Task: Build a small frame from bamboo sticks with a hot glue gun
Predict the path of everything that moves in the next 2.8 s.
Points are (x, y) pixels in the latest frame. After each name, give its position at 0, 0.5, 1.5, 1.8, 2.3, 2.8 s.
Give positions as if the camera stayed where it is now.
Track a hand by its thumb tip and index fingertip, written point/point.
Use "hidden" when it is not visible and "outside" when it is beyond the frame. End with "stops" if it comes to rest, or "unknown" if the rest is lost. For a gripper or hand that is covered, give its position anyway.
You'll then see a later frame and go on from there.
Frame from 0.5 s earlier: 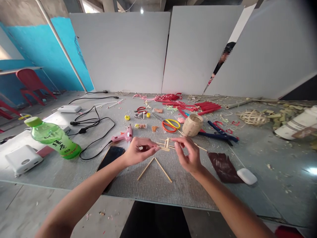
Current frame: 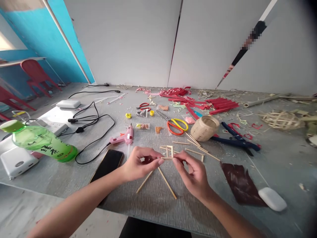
small bamboo stick frame: (168, 153) (170, 158) (169, 160) (173, 153) (181, 146) (180, 149)
black smartphone: (106, 172) (106, 172) (106, 172) (106, 172) (106, 172) (89, 182)
left hand: (163, 161)/(163, 162) (165, 158)/(171, 178) (169, 167)/(173, 175) (168, 164)/(170, 170) unknown
right hand: (174, 160)/(171, 161) (176, 165)/(170, 159) (171, 158)/(168, 158) (176, 153)/(174, 155) (185, 146)/(181, 145) (184, 148)/(179, 145)

